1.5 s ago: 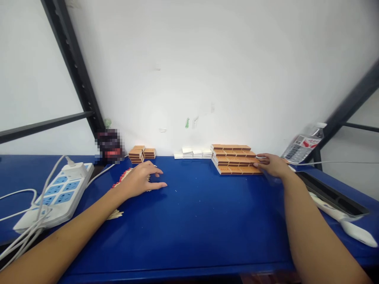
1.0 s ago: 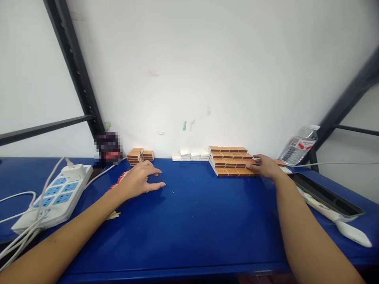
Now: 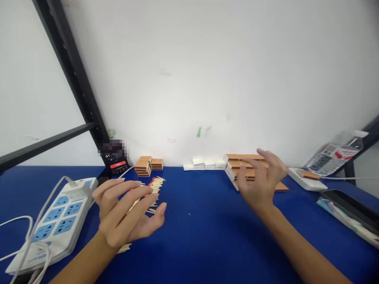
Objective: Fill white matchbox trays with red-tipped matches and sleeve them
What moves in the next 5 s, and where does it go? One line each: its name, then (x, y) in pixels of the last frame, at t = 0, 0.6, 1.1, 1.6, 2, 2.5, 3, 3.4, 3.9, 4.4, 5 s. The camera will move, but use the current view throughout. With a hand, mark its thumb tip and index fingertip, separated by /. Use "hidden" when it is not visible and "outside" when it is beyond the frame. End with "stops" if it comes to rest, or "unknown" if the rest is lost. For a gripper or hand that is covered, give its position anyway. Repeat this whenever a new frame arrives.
white matchbox tray: (198, 161) (198, 161) (198, 161) (198, 161) (198, 161) (203, 161) (177, 189) (170, 190) (160, 172) (168, 185) (175, 200)
small bunch of red-tipped matches: hidden hidden (153, 212) (153, 212) (153, 212) (153, 212) (153, 212) (153, 212) (151, 212) (177, 205) (188, 194)
left hand: (158, 200)/(158, 201) (161, 191)/(165, 184) (160, 166)/(149, 155) (162, 170)/(160, 157) (161, 168)/(158, 157) (158, 160)/(155, 153) (179, 204)/(177, 183) (172, 196)/(172, 185) (160, 177)/(160, 166) (170, 191)/(169, 181) (176, 210)/(173, 198)
right hand: (243, 169)/(243, 160) (219, 184)/(215, 181) (219, 181)/(216, 180) (214, 182)/(210, 173) (202, 171)/(200, 165) (207, 165)/(205, 165) (184, 192)/(183, 191) (177, 193)/(176, 192) (155, 211)/(161, 207) (183, 203)/(184, 205) (194, 192)/(194, 195)

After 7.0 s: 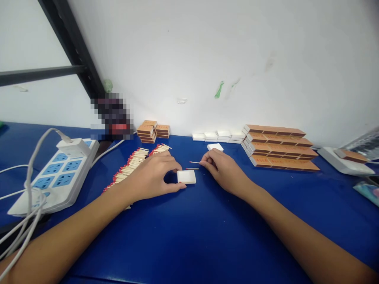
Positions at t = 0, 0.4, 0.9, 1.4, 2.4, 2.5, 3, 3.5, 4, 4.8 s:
white matchbox tray: (187, 177) (187, 178) (186, 174) (180, 165) (159, 143) (162, 144) (182, 164) (187, 173) (187, 173) (188, 177)
small bunch of red-tipped matches: hidden hidden hidden hidden (157, 174) (161, 177) (202, 172) (201, 176) stops
left hand: (185, 185)/(182, 176) (185, 186)/(182, 176) (184, 182)/(181, 173) (181, 173)/(176, 166) (161, 149)/(152, 146) (163, 150)/(154, 146) (182, 173)/(176, 164) (186, 181)/(182, 172) (186, 181)/(182, 174) (185, 182)/(185, 175)
right hand: (203, 161)/(204, 166) (199, 167)/(199, 168) (200, 162)/(200, 165) (196, 166)/(196, 168) (161, 174)/(162, 176) (166, 177)/(167, 179) (207, 171)/(211, 174) (206, 178)/(210, 180) (206, 178)/(211, 182) (213, 176)/(213, 180)

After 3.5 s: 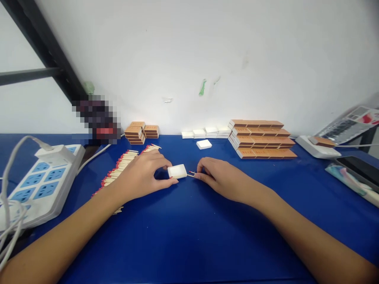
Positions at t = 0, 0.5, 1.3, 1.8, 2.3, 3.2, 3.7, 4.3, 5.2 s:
white matchbox tray: (177, 172) (177, 171) (178, 175) (176, 171) (177, 169) (180, 179) (179, 182) (180, 174) (155, 144)
small bunch of red-tipped matches: (191, 174) (192, 175) (194, 174) (190, 175) (189, 176) (181, 182) (182, 187) (179, 178) hidden
left hand: (176, 180)/(172, 172) (176, 180)/(172, 173) (175, 181)/(174, 174) (173, 176)/(173, 170) (174, 176)/(172, 168) (181, 193)/(176, 177) (183, 197)/(178, 181) (178, 183)/(173, 172) (155, 149)/(149, 144)
right hand: (196, 175)/(200, 176) (195, 175)/(201, 178) (202, 172)/(203, 176) (197, 174)/(198, 177) (195, 175)/(191, 175) (188, 178)/(187, 179) (183, 189)/(182, 191) (191, 173)/(188, 174) (145, 176)/(146, 177)

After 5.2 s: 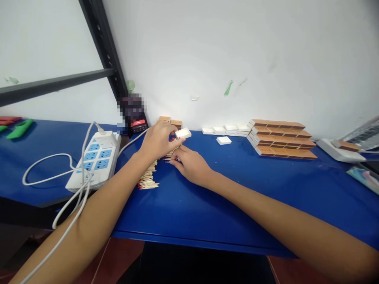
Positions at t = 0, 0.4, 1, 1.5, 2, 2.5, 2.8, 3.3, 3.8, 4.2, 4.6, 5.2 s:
white matchbox tray: (183, 134) (183, 134) (190, 146) (193, 147) (191, 149) (182, 131) (182, 131) (182, 132) (182, 133) (183, 133) (184, 135) (189, 142)
small bunch of red-tipped matches: (168, 160) (169, 160) (197, 141) (195, 148) (195, 152) hidden hidden hidden hidden hidden hidden hidden
small bunch of red-tipped matches: hidden hidden hidden hidden hidden hidden hidden (170, 158) (169, 159) (169, 162) (169, 163) (193, 140)
left hand: (183, 139)/(177, 135) (183, 139)/(177, 136) (187, 153)/(185, 144) (192, 153)/(189, 145) (193, 156)/(190, 147) (181, 137)/(176, 133) (182, 136)/(175, 133) (182, 136)/(176, 134) (182, 137)/(176, 134) (183, 138)/(177, 135) (183, 138)/(178, 135) (187, 149)/(185, 140)
right hand: (172, 161)/(173, 162) (172, 161)/(174, 163) (202, 141)/(203, 142) (198, 145)/(199, 146) (196, 151)/(198, 152) (181, 157)/(181, 159) (177, 160)/(176, 160) (176, 159)/(176, 161) (177, 159)/(176, 161) (175, 162)/(173, 164) (175, 163)/(174, 165) (199, 140)/(198, 141)

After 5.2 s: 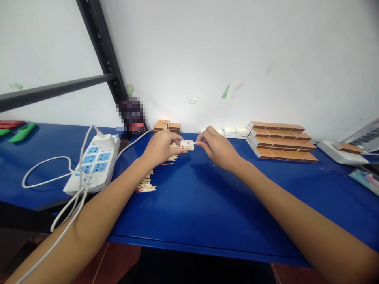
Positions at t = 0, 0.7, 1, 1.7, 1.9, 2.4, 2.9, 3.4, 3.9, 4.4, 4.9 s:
white matchbox tray: (187, 145) (177, 130) (179, 132) (180, 137) (180, 141) (186, 146) (180, 136) (180, 136) (180, 137) (181, 138) (184, 143)
red-tipped match: (168, 164) (168, 164) (168, 164) (176, 158) (184, 148) (187, 146) hidden hidden hidden hidden hidden
small bunch of red-tipped matches: hidden hidden hidden hidden hidden hidden (168, 162) (168, 164) (167, 166) (167, 167) (188, 144)
left hand: (185, 152)/(183, 142) (179, 136)/(176, 127) (180, 138)/(178, 128) (179, 141)/(175, 137) (180, 146)/(176, 139) (187, 152)/(184, 143) (181, 140)/(176, 136) (180, 141)/(176, 139) (181, 141)/(176, 139) (181, 143)/(176, 140) (184, 150)/(181, 141)
right hand: (197, 143)/(196, 144) (174, 163)/(173, 162) (174, 164)/(176, 165) (181, 157)/(181, 158) (189, 147)/(189, 148) (191, 145)/(191, 146) (174, 163)/(172, 161) (177, 162)/(177, 163) (174, 166)/(173, 166) (173, 166)/(174, 167) (194, 145)/(194, 146)

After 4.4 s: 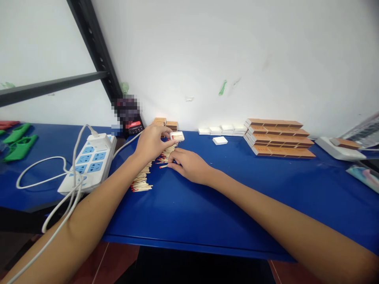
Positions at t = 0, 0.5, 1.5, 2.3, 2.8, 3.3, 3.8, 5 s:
white matchbox tray: (177, 136) (181, 142) (178, 135) (178, 136) (179, 137) (185, 145) (188, 147) (178, 135)
small bunch of red-tipped matches: (164, 166) (184, 143) hidden hidden hidden hidden hidden hidden
red-tipped match: hidden hidden (169, 164) (185, 163) (186, 161) (187, 146) (188, 148) hidden
left hand: (178, 141)/(173, 138) (180, 148)/(177, 140) (179, 140)/(174, 138) (180, 141)/(173, 140) (180, 142)/(174, 139) (185, 152)/(183, 143) (188, 155)/(187, 145) (180, 140)/(175, 136)
right hand: (170, 165)/(170, 166) (190, 143)/(191, 144) (173, 162)/(175, 163) (188, 159)/(191, 160) (192, 158)/(194, 162) (194, 145)/(195, 147) (193, 146)/(194, 148) (176, 162)/(176, 164)

